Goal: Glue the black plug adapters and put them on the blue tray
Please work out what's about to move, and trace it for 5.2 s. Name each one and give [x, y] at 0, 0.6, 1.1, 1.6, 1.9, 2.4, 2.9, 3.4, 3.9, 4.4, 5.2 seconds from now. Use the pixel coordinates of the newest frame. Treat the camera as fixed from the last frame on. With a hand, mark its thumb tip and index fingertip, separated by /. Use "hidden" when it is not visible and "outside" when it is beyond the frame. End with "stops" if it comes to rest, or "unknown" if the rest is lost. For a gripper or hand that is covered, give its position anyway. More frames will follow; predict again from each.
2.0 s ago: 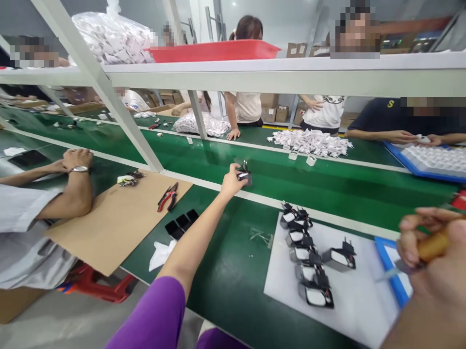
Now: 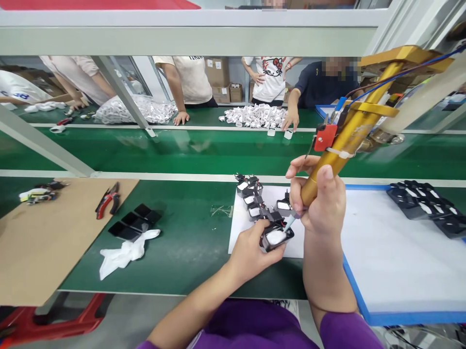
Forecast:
black plug adapter: [276, 236] [289, 235] [280, 227] [281, 235] [289, 237] [289, 236] [282, 230] [267, 227] [270, 233] [271, 227] [260, 223]
left hand: [281, 246]/[276, 228] [294, 241]/[284, 233] [282, 235]/[277, 220] [284, 240]/[275, 225] [294, 244]/[283, 230] [294, 244]/[282, 231] [285, 237]/[276, 224] [270, 234]/[263, 220] [272, 240]/[268, 222] [273, 238]/[277, 218] [262, 231]/[260, 213]
right hand: [325, 165]/[296, 166] [322, 167]/[302, 184] [330, 162]/[295, 165] [339, 160]/[296, 165] [335, 160]/[297, 171] [333, 160]/[297, 164] [332, 159]/[299, 162] [332, 155]/[301, 160] [332, 156]/[298, 159] [330, 159]/[301, 170] [332, 155]/[299, 161]

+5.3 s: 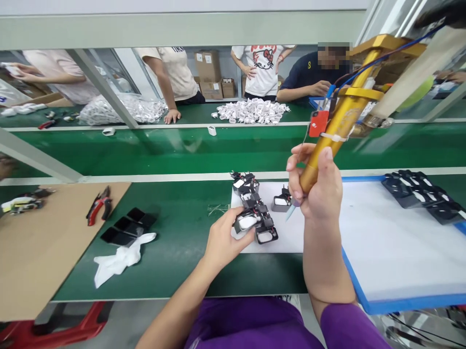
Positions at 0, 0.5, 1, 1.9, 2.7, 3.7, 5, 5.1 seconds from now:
gold glue dispenser: [338, 126] [381, 123] [409, 121] stops
black plug adapter: [248, 221] [232, 220] [232, 223] [226, 219] [228, 219] [236, 246] [404, 217] [412, 212]
black plug adapter: [267, 235] [267, 235] [267, 235] [261, 236] [258, 223] [250, 246] [425, 217] [434, 212]
pair of black plug adapters: [260, 214] [260, 214] [260, 214] [251, 209] [260, 209] [266, 215] stops
left hand: [250, 227]/[246, 212] [236, 227]/[233, 217] [236, 231]/[235, 217] [232, 227]/[231, 214] [233, 227]/[232, 214] [237, 259]/[231, 243] unknown

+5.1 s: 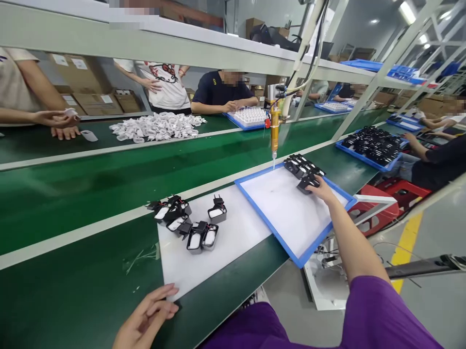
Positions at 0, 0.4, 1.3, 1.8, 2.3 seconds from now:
pair of black plug adapters: [202, 238] [202, 238] [205, 248] [215, 249] [284, 182]
left hand: [168, 305]/[174, 290] [168, 308]/[174, 295] [200, 278]/[198, 251] [195, 274]/[197, 259] [196, 274]/[199, 263]
right hand: [306, 180]/[309, 176] [308, 184]/[314, 171] [204, 264]/[212, 226] [214, 265]/[213, 227] [278, 184]/[284, 174]

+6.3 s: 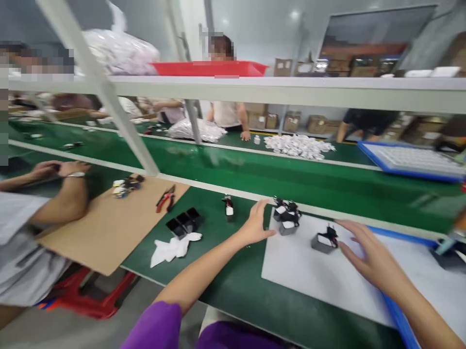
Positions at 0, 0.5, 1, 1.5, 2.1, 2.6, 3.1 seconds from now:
bunch of black plug adapters: [287, 215] [287, 213] [288, 216] [291, 217] [289, 218] [288, 217] [308, 241]
left hand: [276, 234]/[269, 200] [284, 231]/[280, 215] [289, 233]/[284, 218] [295, 236]/[281, 201] [278, 211]/[270, 198] [290, 204]/[288, 214] [285, 203]/[288, 215]
right hand: [339, 240]/[334, 222] [308, 221]/[304, 213] [299, 215]/[295, 210] [298, 235]/[305, 213] [279, 228]/[306, 205] [279, 227]/[302, 202] [308, 259]/[332, 213]

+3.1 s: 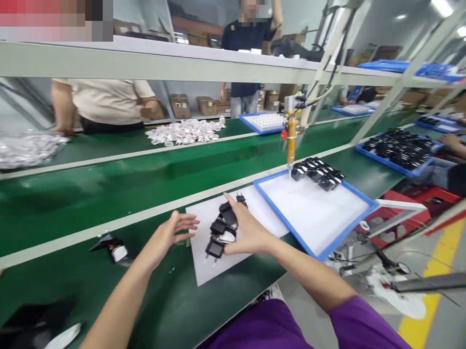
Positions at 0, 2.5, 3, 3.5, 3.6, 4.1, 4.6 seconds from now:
black plug adapter: [241, 203] hidden hidden [227, 230] [216, 236] [198, 243] [194, 248]
left hand: [183, 212]/[197, 219] [197, 257]/[203, 259] [193, 263]/[203, 260] [193, 258]/[199, 254] [189, 256]/[198, 253] [181, 263]/[182, 248] [183, 259]/[178, 250]

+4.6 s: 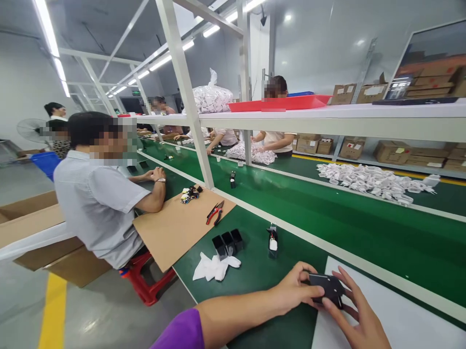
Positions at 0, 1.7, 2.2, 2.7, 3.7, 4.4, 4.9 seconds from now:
black plug adapter: [273, 241] [273, 241] [273, 241] [281, 231] [374, 334] outside outside
left hand: [325, 294]/[315, 275] [329, 287]/[324, 269] [313, 275]/[319, 262] [281, 245]/[283, 220] outside/[378, 329] outside outside/[428, 347]

